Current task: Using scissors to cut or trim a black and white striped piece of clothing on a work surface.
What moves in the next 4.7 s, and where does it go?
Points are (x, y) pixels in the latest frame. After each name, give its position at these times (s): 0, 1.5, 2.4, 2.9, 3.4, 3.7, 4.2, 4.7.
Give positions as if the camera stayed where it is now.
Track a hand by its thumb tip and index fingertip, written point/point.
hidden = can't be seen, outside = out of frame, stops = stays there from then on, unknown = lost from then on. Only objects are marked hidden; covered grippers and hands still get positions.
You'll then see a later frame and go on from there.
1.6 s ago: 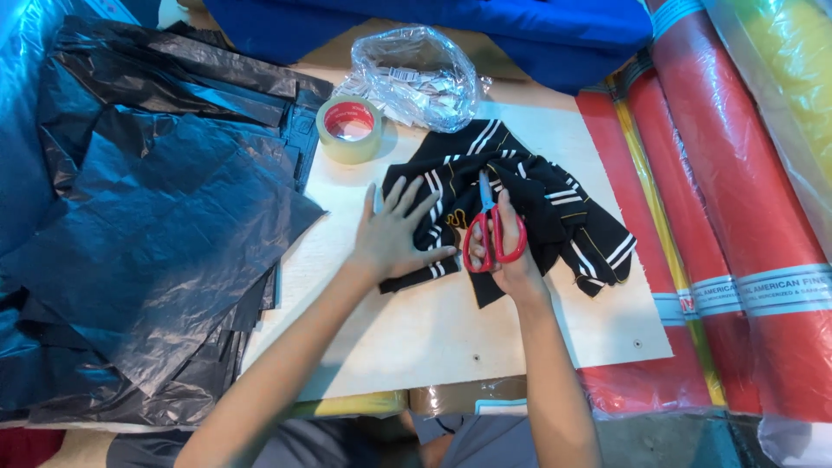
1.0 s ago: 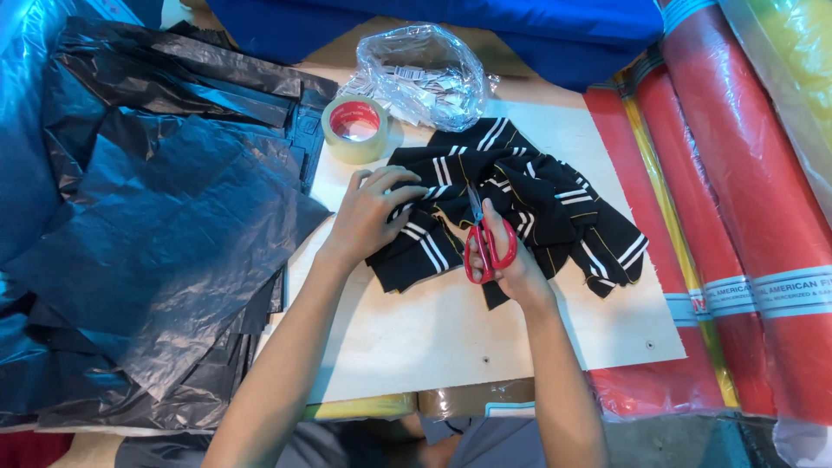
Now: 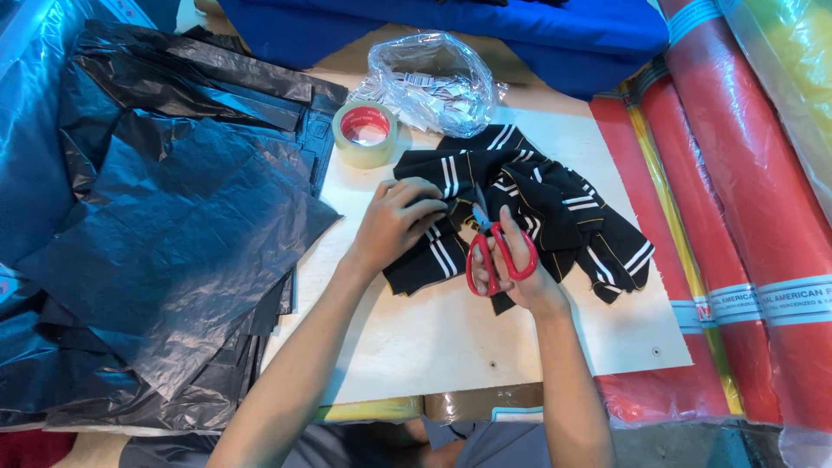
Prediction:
red-handled scissors: (491, 242) (492, 203) (492, 203) (492, 203) (485, 202) (490, 192) (491, 193) (474, 191)
left hand: (438, 212)/(442, 205) (411, 205)/(412, 197) (420, 234)/(416, 220) (408, 227)/(408, 221) (432, 209)/(431, 182) (440, 227)/(424, 175) (423, 202)/(414, 176) (439, 222)/(447, 183)
right hand: (512, 208)/(482, 257) (447, 255)/(452, 256) (434, 266)/(432, 259) (407, 241)/(417, 249) (476, 220)/(503, 203) (475, 210)/(500, 192) (483, 206)/(499, 207) (455, 196)/(462, 189)

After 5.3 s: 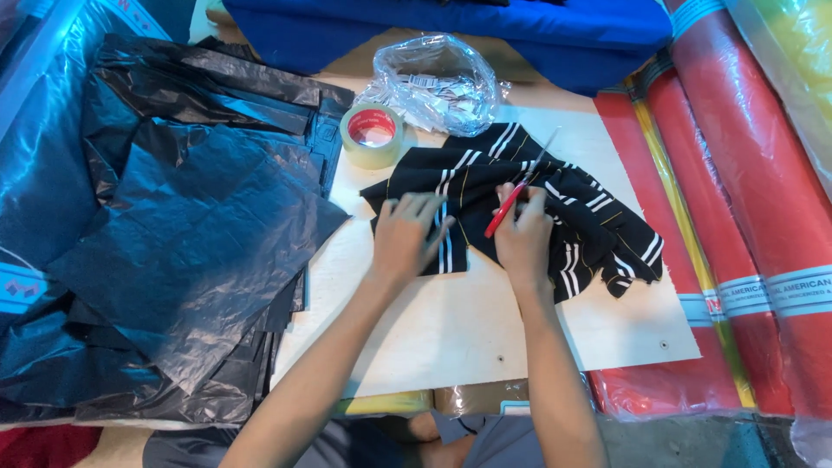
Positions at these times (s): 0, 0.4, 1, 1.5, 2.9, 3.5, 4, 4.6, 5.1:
red-handled scissors: (519, 190) (495, 192) (516, 194) (494, 194) (510, 187) (509, 192) (496, 212) (495, 261) (470, 247)
black garment with white stripes: (515, 204) (514, 212) (512, 215) (509, 229) (507, 213) (506, 209) stops
left hand: (450, 223)/(444, 199) (448, 232)/(437, 206) (467, 214)/(438, 163) (450, 211)/(410, 207) (462, 241)/(454, 168) (438, 241)/(437, 198) (439, 252)/(437, 240) (435, 220)/(436, 212) (443, 241)/(442, 234)
right hand: (503, 183)/(510, 193) (477, 188)/(495, 198) (507, 184)/(514, 201) (474, 186)/(483, 195) (504, 183)/(494, 188) (508, 187)/(493, 187) (492, 210)/(481, 210) (495, 241)/(477, 267) (475, 227)/(471, 255)

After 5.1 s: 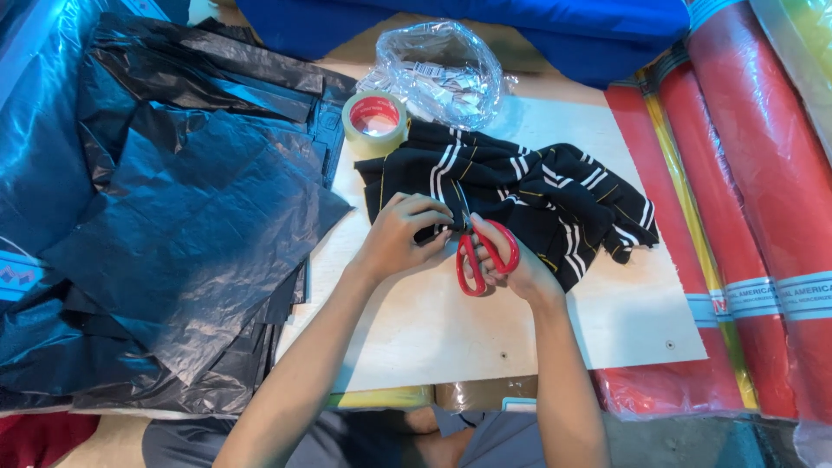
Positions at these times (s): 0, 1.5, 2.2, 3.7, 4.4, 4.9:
right hand: (481, 219)/(476, 247) (483, 227)/(474, 253) (484, 234)/(479, 252) (480, 248)/(475, 248) (482, 240)/(475, 240) (472, 233)/(472, 252)

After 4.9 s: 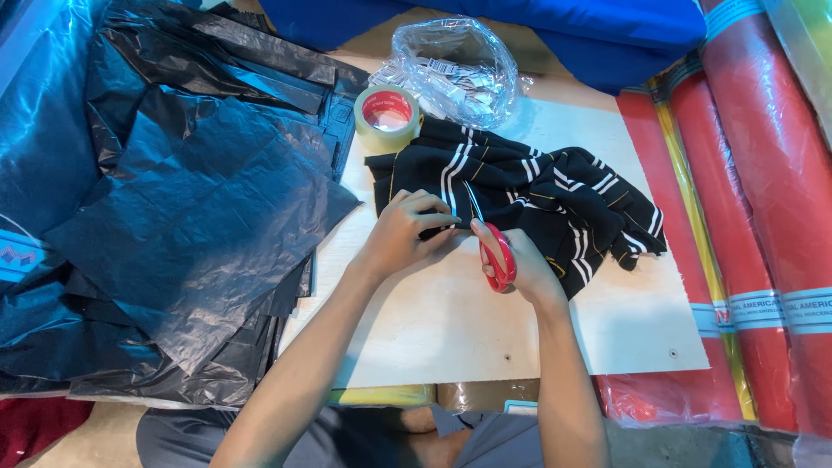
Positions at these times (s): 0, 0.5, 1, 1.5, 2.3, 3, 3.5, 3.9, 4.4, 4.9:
red-handled scissors: (486, 237) (487, 232) (483, 233) (486, 237) (488, 237) (490, 235) (491, 239) (489, 238) (490, 244) (514, 240)
left hand: (452, 232)/(454, 222) (453, 233)/(452, 224) (452, 235)/(452, 226) (460, 225)/(455, 221) (447, 217)/(455, 209) (449, 216)/(455, 211) (448, 218)/(455, 212) (449, 220)/(453, 214) (456, 218)/(454, 209) (445, 194)/(455, 167)
right hand: (478, 232)/(477, 251) (486, 239)/(484, 237) (497, 244)/(481, 236) (491, 242)/(487, 238) (495, 266)/(491, 243) (495, 271)/(486, 244) (491, 271)/(487, 249) (491, 245)/(487, 253) (490, 249)/(486, 261) (524, 215)/(502, 262)

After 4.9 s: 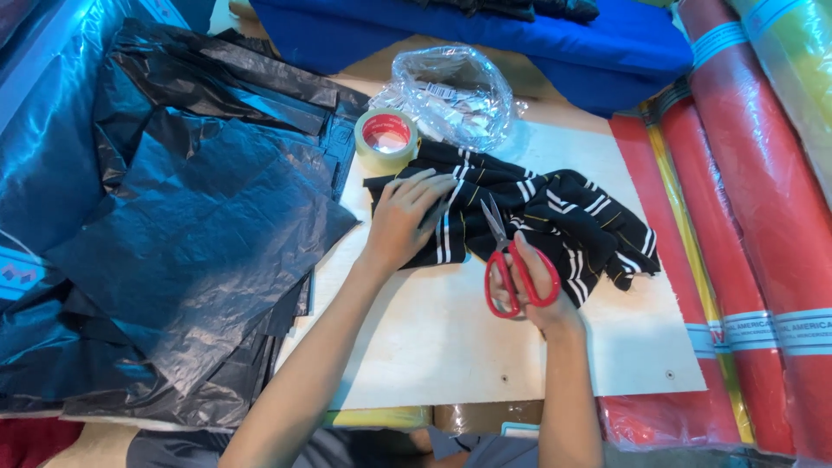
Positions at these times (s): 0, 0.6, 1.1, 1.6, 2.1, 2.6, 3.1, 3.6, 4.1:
red-handled scissors: (510, 256) (506, 243) (514, 258) (503, 241) (515, 266) (502, 275) (487, 258) stops
left hand: (443, 211)/(452, 185) (452, 262)/(473, 239) (453, 231)/(453, 190) (453, 255)/(431, 207) (461, 247)/(452, 202) (450, 247)/(450, 235) (448, 236)/(453, 231) stops
right hand: (519, 232)/(498, 277) (521, 208)/(495, 253) (524, 225)/(499, 271) (514, 210)/(493, 257) (523, 235)/(512, 285) (501, 252)/(497, 293) (488, 253)/(483, 267) (479, 259)/(479, 270) (485, 266)/(483, 266)

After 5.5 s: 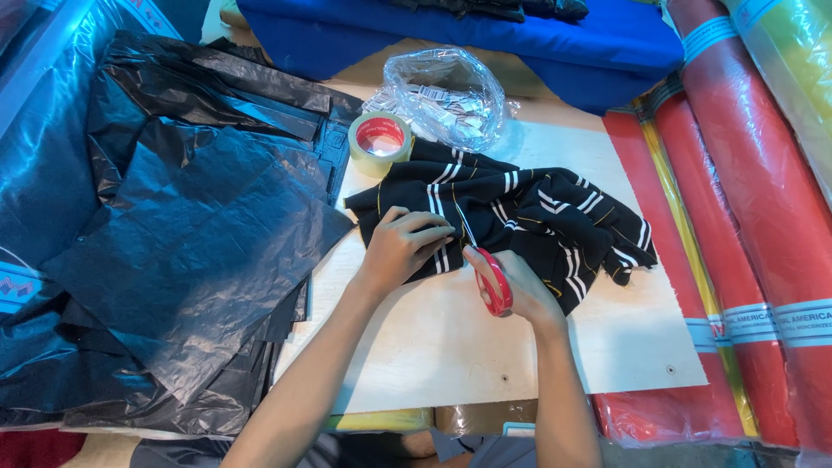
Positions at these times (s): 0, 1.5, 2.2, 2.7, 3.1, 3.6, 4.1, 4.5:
left hand: (442, 236)/(450, 230) (444, 237)/(449, 232) (447, 241)/(449, 236) (455, 240)/(451, 236) (447, 234)/(445, 210) (436, 219)/(445, 207) (443, 225)/(454, 219) (444, 224)/(456, 219)
right hand: (474, 260)/(476, 270) (469, 259)/(478, 279) (467, 255)/(475, 275) (471, 252)/(475, 278) (471, 261)/(473, 275) (484, 241)/(472, 274) (482, 242)/(475, 273) (476, 251)/(469, 271)

